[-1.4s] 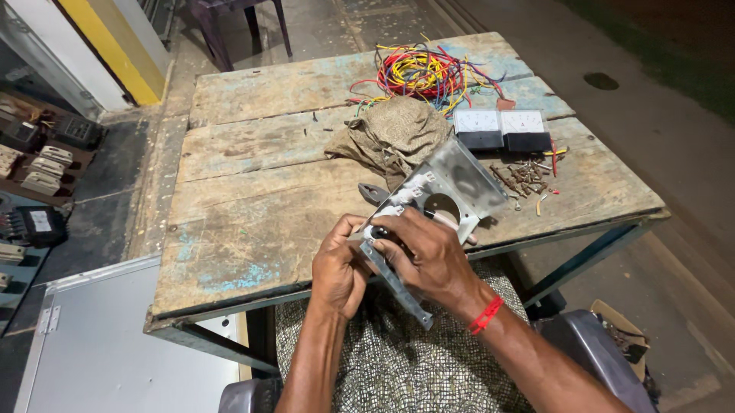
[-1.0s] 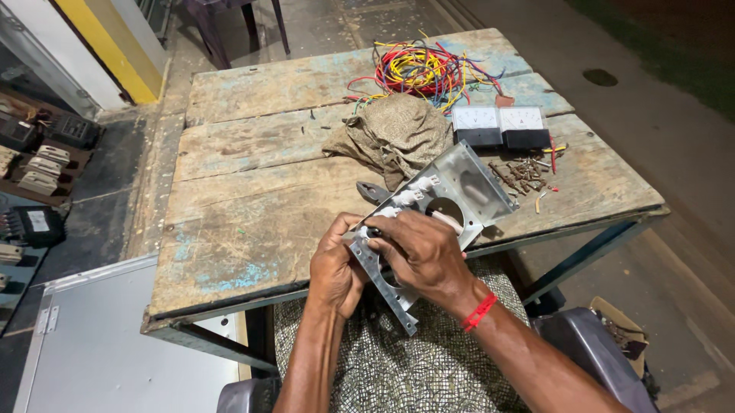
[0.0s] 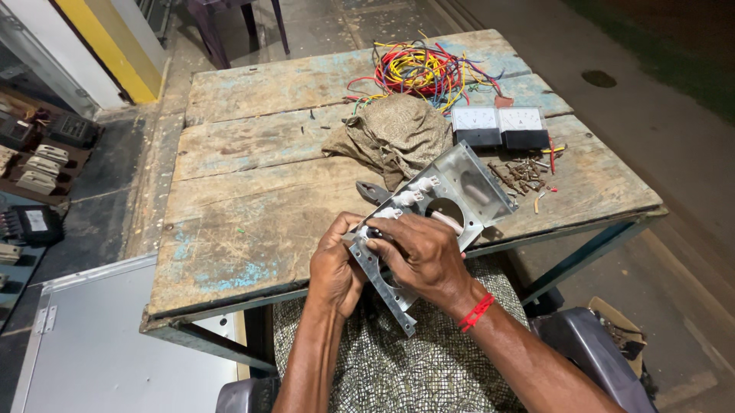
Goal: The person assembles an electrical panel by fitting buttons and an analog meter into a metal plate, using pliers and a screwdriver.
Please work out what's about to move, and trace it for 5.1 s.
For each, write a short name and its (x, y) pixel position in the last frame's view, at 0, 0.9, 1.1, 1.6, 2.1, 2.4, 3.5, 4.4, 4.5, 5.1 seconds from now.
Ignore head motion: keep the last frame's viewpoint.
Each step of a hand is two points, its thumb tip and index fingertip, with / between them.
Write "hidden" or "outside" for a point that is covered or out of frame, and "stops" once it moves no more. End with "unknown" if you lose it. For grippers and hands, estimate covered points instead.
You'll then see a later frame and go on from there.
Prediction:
metal panel plate with colored buttons: (427, 215) (428, 215) (428, 214) (429, 204) (358, 192) (350, 192) (328, 187) (329, 195) stops
pink-handled pliers: (434, 215) (434, 215) (434, 215) (434, 215) (434, 215) (404, 215) (367, 232) (353, 228) stops
left hand: (361, 234)/(362, 220) (363, 232)/(366, 222) (362, 229)/(366, 222) (347, 224)/(378, 220) (279, 227)/(315, 199) (270, 223)/(295, 208) (269, 223)/(281, 200) (278, 209)/(292, 212) (283, 211)/(293, 215) (286, 212)/(295, 212)
right hand: (369, 243)/(373, 222) (371, 243)/(373, 221) (372, 242)/(373, 221) (376, 243)/(374, 217) (421, 213)/(428, 191) (403, 240)/(421, 201) (394, 277)/(386, 215) (380, 252)/(380, 204) (388, 255)/(384, 206) (394, 260)/(380, 202)

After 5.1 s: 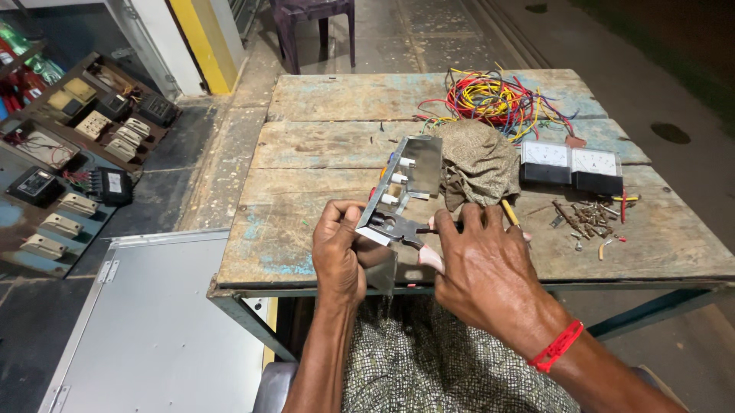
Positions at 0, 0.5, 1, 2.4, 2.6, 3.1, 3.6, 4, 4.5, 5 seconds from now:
metal panel plate with colored buttons: (399, 202) (399, 203) (350, 200) (348, 200) (348, 198) (347, 196) (364, 201) (365, 204) (357, 201) (354, 206)
pink-handled pliers: (418, 236) (418, 237) (457, 233) (468, 219) stops
left hand: (353, 208)/(359, 210) (352, 209)/(358, 210) (263, 207)/(302, 199) (369, 274)/(339, 225) (370, 275)/(341, 227) (369, 277)/(341, 225) (357, 288)/(346, 233) (363, 288)/(345, 223) (355, 275)/(304, 195) (353, 277)/(305, 204)
right hand: (449, 271)/(444, 213) (446, 274)/(444, 217) (467, 251)/(487, 241) (372, 221)/(373, 239) (374, 219)/(372, 236) (372, 220)/(370, 235) (401, 201)/(389, 218) (399, 211)/(388, 229) (415, 202)/(426, 196) (395, 216)/(414, 178)

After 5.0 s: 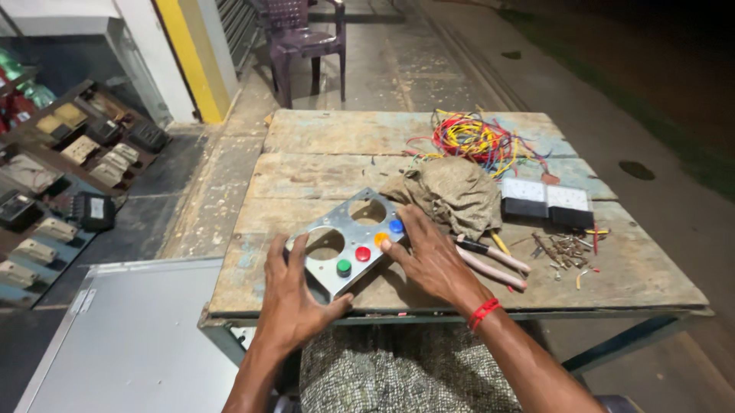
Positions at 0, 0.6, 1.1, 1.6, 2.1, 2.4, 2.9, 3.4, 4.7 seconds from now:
metal panel plate with colored buttons: (349, 233) (330, 223) (351, 208) (405, 225) (430, 229) (436, 220) (433, 219) (436, 213) (435, 221)
pink-handled pliers: (469, 249) (445, 238) (394, 173) (390, 188) stops
crumpled beige cloth bag: (451, 193) (451, 193) (437, 159) (433, 165) stops
left hand: (348, 303)/(302, 230) (345, 291)/(285, 235) (366, 281)/(309, 238) (426, 292)/(373, 254) (450, 307)/(407, 262) (460, 308)/(411, 257) (459, 301)/(411, 251) (459, 288)/(417, 230) (467, 266)/(449, 237)
right hand: (388, 244)/(407, 207) (443, 252)/(456, 232) (398, 189)/(390, 169) (484, 204)/(469, 211) (472, 224)/(481, 206) (479, 214)/(485, 198) (468, 230)/(479, 204) (471, 235)/(483, 210) (533, 224)/(526, 170)

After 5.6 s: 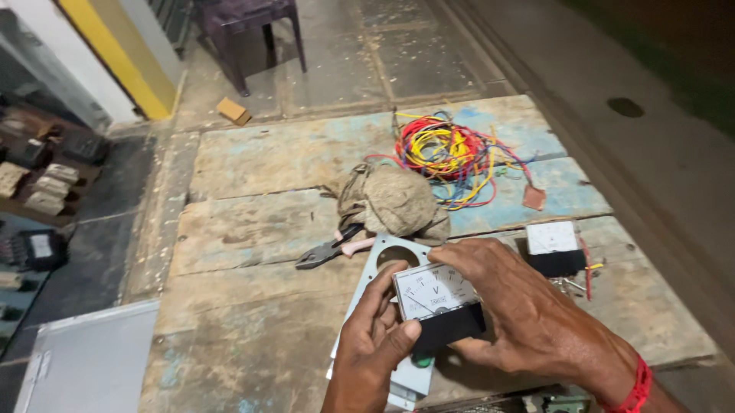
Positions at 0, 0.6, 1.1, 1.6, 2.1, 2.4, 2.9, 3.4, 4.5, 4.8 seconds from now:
black and white analog voltmeter: (439, 305) (397, 304) (391, 319) (344, 321) (313, 320) (303, 321) (278, 326) (274, 330) stops
left hand: (415, 322)/(400, 265) (384, 332)/(356, 274) (403, 348)/(354, 263) (342, 343)/(347, 265) (313, 349)/(319, 270) (302, 348)/(308, 271) (274, 344)/(286, 280) stops
right hand: (456, 346)/(436, 249) (430, 326)/(424, 277) (394, 320)/(399, 282) (358, 303)/(356, 285) (325, 304)/(329, 287) (313, 296)/(316, 285) (287, 310)/(290, 289) (273, 310)/(282, 301) (281, 318)/(288, 299) (281, 316)/(290, 305)

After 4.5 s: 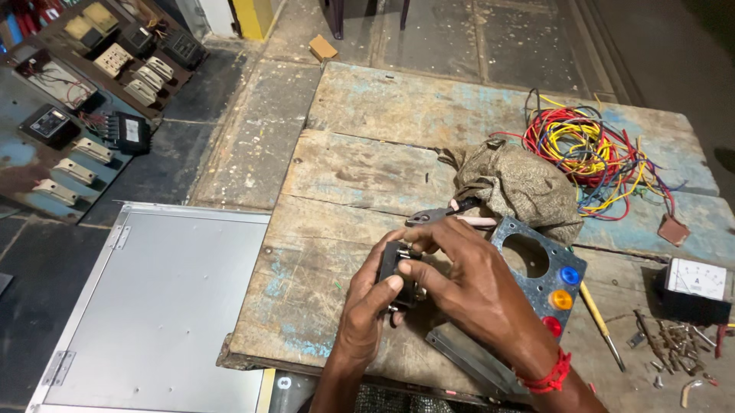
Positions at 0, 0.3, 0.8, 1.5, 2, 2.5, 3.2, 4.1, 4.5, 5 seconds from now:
black and white analog voltmeter: (400, 275) (396, 275) (397, 275) (398, 277) (399, 279) (518, 283) (583, 325) (555, 321) (561, 324) (564, 323)
left hand: (394, 282)/(400, 231) (393, 282)/(401, 231) (392, 283)/(399, 231) (395, 287)/(396, 232) (398, 292)/(398, 235) (537, 309)/(517, 242) (608, 345)/(578, 288) (576, 335)/(557, 284) (579, 345)/(562, 286) (589, 348)/(565, 285)
right hand: (409, 262)/(413, 246) (407, 261)/(415, 253) (404, 254)/(406, 246) (405, 258)/(407, 248) (413, 268)/(418, 258) (552, 278)/(549, 261) (613, 331)/(604, 325) (597, 330)/(599, 331) (594, 341)/(595, 329) (588, 331)/(572, 317)

